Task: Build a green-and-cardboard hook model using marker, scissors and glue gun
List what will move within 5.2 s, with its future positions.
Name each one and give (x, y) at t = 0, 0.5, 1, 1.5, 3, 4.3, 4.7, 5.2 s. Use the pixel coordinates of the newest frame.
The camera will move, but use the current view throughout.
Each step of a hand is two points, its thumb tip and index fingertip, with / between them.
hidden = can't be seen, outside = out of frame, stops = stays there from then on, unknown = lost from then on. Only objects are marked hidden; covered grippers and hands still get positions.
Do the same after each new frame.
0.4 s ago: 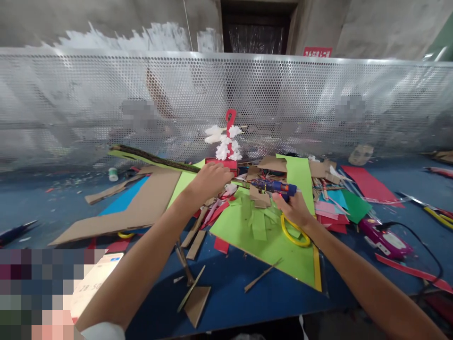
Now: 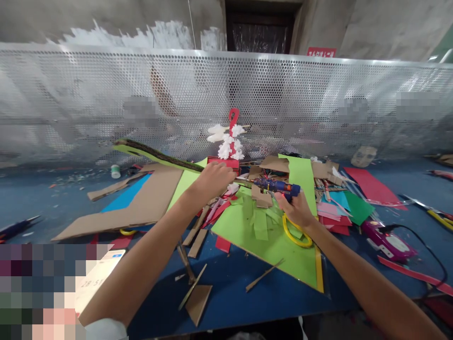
green hook model with cardboard base: (185, 165) (184, 165) (187, 165) (186, 164) (182, 179) (188, 177) stops
blue glue gun: (282, 189) (285, 186) (282, 186) (281, 186) (272, 189) (278, 186) stops
left hand: (225, 177)/(229, 181) (225, 176)/(227, 178) (226, 178)/(228, 180) (224, 177)/(227, 179) (218, 212)/(215, 205) (223, 218)/(219, 210) (223, 218)/(221, 209) (220, 215)/(219, 209)

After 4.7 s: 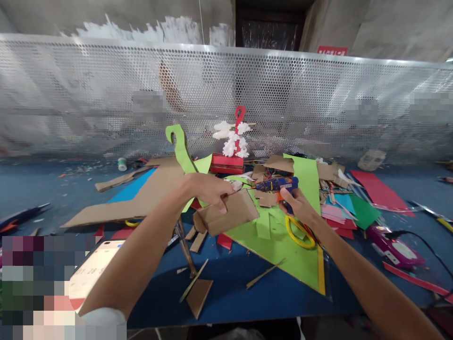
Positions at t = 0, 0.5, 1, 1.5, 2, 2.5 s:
green hook model with cardboard base: (193, 172) (191, 171) (181, 169) (180, 167) (173, 160) (172, 149)
left hand: (226, 214)/(224, 206) (223, 212)/(222, 206) (219, 206)/(218, 201) (219, 204)/(217, 199) (211, 185)/(209, 182) (212, 168)/(217, 161)
right hand: (280, 188)/(280, 203) (279, 189)/(281, 204) (278, 191)/(282, 206) (280, 187)/(282, 202) (281, 198)/(284, 195) (275, 199)/(284, 199)

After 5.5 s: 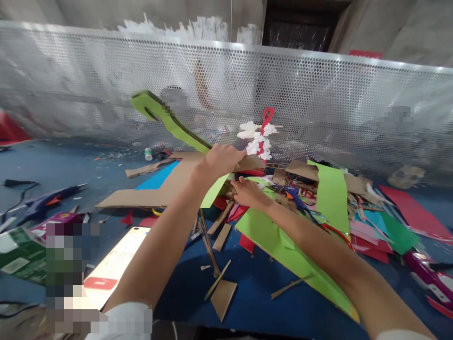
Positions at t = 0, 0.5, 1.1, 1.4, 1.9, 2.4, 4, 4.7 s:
green hook model with cardboard base: (200, 144) (197, 144) (207, 154) (207, 152) (208, 155) (216, 157) (249, 146) (249, 148)
hexagonal cardboard piece: (229, 189) (248, 197) (305, 170) (313, 169) (301, 174) hidden (290, 178) (308, 165)
left hand: (235, 166)/(242, 157) (234, 162)/(239, 156) (243, 173)/(246, 168) (245, 174)/(248, 171) (244, 174)/(254, 170) (252, 179)/(256, 175) (281, 162)/(277, 158) (268, 168)/(263, 164)
right hand: (229, 194)/(232, 184) (249, 195)/(243, 190) (296, 174)/(293, 166) (324, 154)/(303, 161) (292, 184)/(289, 171) unknown

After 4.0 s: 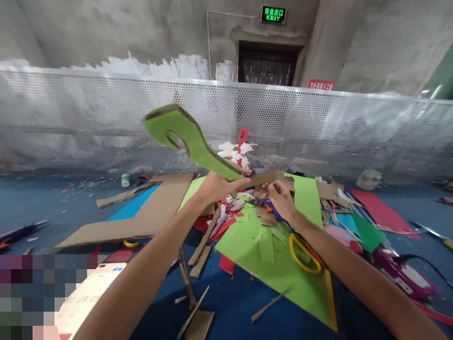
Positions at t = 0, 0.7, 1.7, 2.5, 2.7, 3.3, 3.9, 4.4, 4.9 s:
green hook model with cardboard base: (219, 166) (221, 168) (217, 164) (227, 164) (229, 163) (229, 162) (231, 163) (231, 163) (228, 158)
hexagonal cardboard piece: (263, 192) (274, 179) (283, 177) (270, 186) (265, 192) (249, 195) stops
left hand: (249, 179)/(248, 175) (240, 185)/(237, 181) (232, 166)/(229, 168) (240, 171)/(237, 172) (243, 172)/(240, 171) (244, 172)/(240, 169) (244, 172)/(240, 170) (245, 173)/(241, 170) (244, 169)/(238, 167)
right hand: (269, 186)/(269, 186) (281, 180)/(276, 171) (285, 173)/(278, 165) (274, 183)/(267, 178) (269, 188)/(266, 182) (255, 196)/(262, 191) (253, 197)/(261, 193) (253, 197)/(260, 192) (255, 195)/(258, 189)

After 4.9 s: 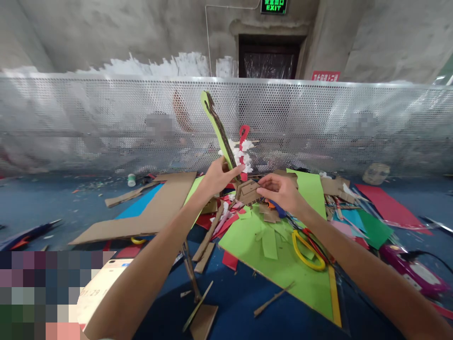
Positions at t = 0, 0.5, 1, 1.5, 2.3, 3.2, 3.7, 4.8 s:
green hook model with cardboard base: (229, 156) (237, 146) (252, 169) (229, 172) (219, 171) (228, 168) (228, 169) (233, 172)
hexagonal cardboard piece: (249, 193) (261, 195) (265, 199) (266, 199) (289, 171) (284, 174) (284, 175) (273, 156)
left hand: (245, 166)/(239, 165) (251, 172)/(242, 165) (254, 179)/(250, 172) (247, 174)/(248, 168) (238, 181)/(237, 173) (246, 182)/(244, 174) (247, 182)/(245, 174) (238, 183)/(236, 185)
right hand: (256, 192)/(259, 186) (266, 190)/(264, 189) (260, 200)/(257, 200) (274, 195)/(271, 192) (286, 175)/(301, 179) (283, 188)/(289, 170) (280, 193)/(282, 168) (281, 172)/(281, 176)

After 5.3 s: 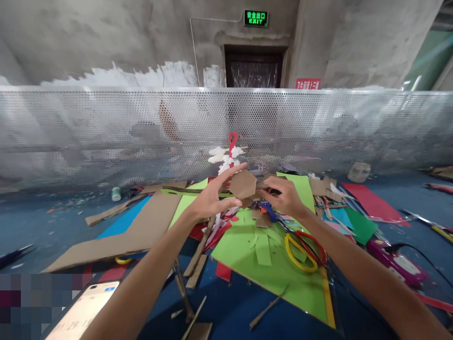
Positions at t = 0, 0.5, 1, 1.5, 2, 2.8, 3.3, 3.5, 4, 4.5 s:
green hook model with cardboard base: (216, 190) (217, 189) (201, 210) (188, 218) (189, 215) (191, 220) (189, 202) (203, 186) (213, 189) (211, 188)
hexagonal cardboard piece: (243, 184) (243, 185) (260, 178) (258, 185) (258, 194) (257, 195) (256, 187) (248, 184) (242, 190) (244, 192)
left hand: (244, 202)/(247, 166) (248, 203)/(250, 171) (252, 194)/(249, 163) (240, 194)/(240, 195) (234, 202)/(240, 204) (236, 202)/(241, 206) (240, 192)/(241, 195) (234, 188)/(240, 187) (241, 217)/(242, 166) (247, 209)/(252, 193)
right hand: (260, 191)/(260, 195) (260, 193)/(258, 196) (265, 188)/(264, 188) (267, 188)/(264, 168) (258, 208)/(249, 181) (258, 209)/(249, 183) (260, 209)/(255, 170) (256, 195)/(253, 179) (259, 193)/(254, 192) (259, 194)/(253, 191)

